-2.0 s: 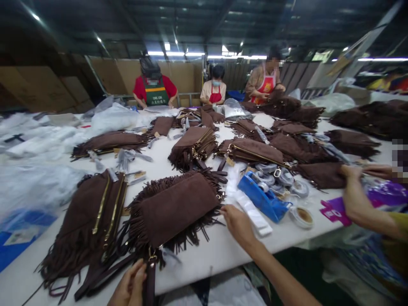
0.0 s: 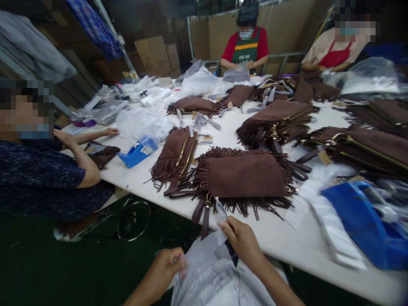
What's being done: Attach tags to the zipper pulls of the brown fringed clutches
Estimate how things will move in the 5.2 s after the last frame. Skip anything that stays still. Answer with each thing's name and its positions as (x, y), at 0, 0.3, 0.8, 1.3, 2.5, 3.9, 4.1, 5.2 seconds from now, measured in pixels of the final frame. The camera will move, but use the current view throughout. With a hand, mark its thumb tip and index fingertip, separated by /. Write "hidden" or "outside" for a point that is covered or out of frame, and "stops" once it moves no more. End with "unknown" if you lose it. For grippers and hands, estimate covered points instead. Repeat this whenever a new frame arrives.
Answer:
long clear plastic sleeve: (203, 248) (183, 263) (176, 272) (193, 247) (185, 252) (189, 243) (189, 242) (177, 251)
left hand: (190, 259)/(186, 273) (176, 273)/(173, 278) (167, 279)/(165, 291) (188, 257)/(185, 262) (184, 249)/(189, 255) (189, 248)/(189, 249) (191, 242)/(193, 242) (184, 249)/(185, 255)
right hand: (223, 223)/(229, 234) (206, 237)/(208, 239) (202, 241)/(207, 249) (208, 235)/(209, 243) (193, 232)/(198, 236) (195, 230)/(199, 235) (194, 230)/(198, 237) (206, 208)/(206, 208)

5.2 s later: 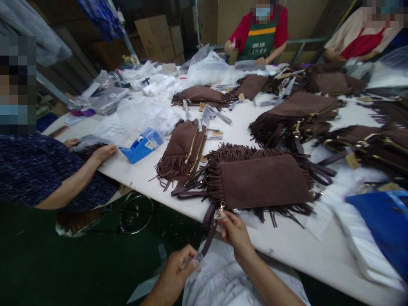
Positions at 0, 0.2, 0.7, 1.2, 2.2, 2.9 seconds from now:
brown fringed clutch: (261, 181) (261, 181) (264, 182) (266, 181) (270, 182) (268, 184)
long clear plastic sleeve: (191, 262) (196, 256) (215, 232) (220, 226) (221, 242) (228, 224)
left hand: (199, 260)/(199, 266) (200, 256)/(201, 260) (218, 227)/(218, 229) (224, 220)/(223, 223) (227, 219)/(224, 218) (228, 221)/(227, 222)
right hand: (222, 214)/(220, 213) (221, 213)/(218, 211) (222, 218)/(221, 223) (227, 212)/(225, 218) (233, 213)/(231, 220) (233, 221)/(232, 226)

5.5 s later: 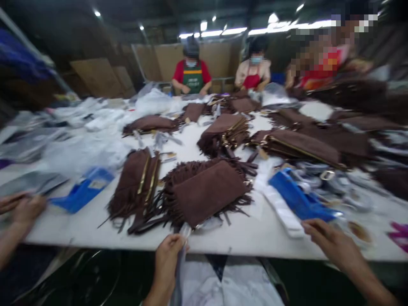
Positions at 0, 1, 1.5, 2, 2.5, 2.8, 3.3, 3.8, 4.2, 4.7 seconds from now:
long clear plastic sleeve: (182, 259) (179, 251) (181, 258) (180, 246) (180, 246) (180, 244) (179, 246) (181, 245) (182, 247) (175, 267)
left hand: (186, 237)/(184, 240) (179, 248)/(180, 244) (177, 242)/(181, 246) (177, 245)/(180, 248) (177, 247)/(178, 248) (175, 246)/(177, 246) (174, 251)/(176, 246) (177, 256)/(182, 248) (179, 253)/(183, 250) (180, 245)/(178, 251)
right hand: (297, 227)/(296, 229) (187, 242)/(180, 245) (189, 241)/(184, 233) (186, 241)/(187, 234) (189, 243)/(187, 239) (186, 243)/(187, 243) (181, 242)/(181, 249) (175, 232)/(181, 250) (178, 233)/(181, 248) (181, 237)/(182, 247)

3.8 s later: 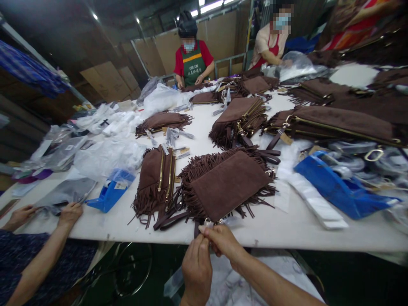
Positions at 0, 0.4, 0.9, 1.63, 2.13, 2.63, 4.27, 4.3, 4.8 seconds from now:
brown fringed clutch: (228, 184) (227, 184) (227, 185) (228, 183) (229, 184) (230, 183) (221, 182) (224, 179) (287, 131)
long clear plastic sleeve: (208, 238) (209, 239) (205, 258) (209, 268) (211, 272) (211, 283) (211, 241) (215, 245) (250, 186)
left hand: (205, 247)/(210, 240) (207, 246)/(210, 242) (207, 238)/(206, 244) (210, 238)/(210, 244) (209, 241)/(210, 242) (212, 242)/(213, 241) (215, 232)/(215, 236) (215, 230)/(215, 232) (210, 222)/(212, 222)
right hand: (201, 225)/(208, 243) (204, 227)/(208, 240) (207, 230)/(209, 240) (209, 230)/(208, 238) (208, 231)/(207, 237) (208, 231)/(208, 238) (235, 196)/(235, 207) (234, 195)/(235, 207) (316, 107)/(303, 122)

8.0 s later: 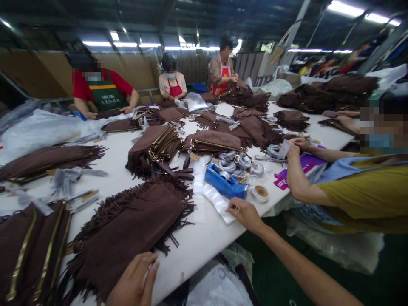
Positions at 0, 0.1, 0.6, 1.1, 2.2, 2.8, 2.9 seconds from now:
small clear plastic sleeve: hidden hidden (224, 212) (204, 258) outside outside outside
right hand: (228, 209)/(230, 211) (228, 210)/(231, 212) (231, 220)/(231, 225) (211, 244)/(218, 249) outside outside outside

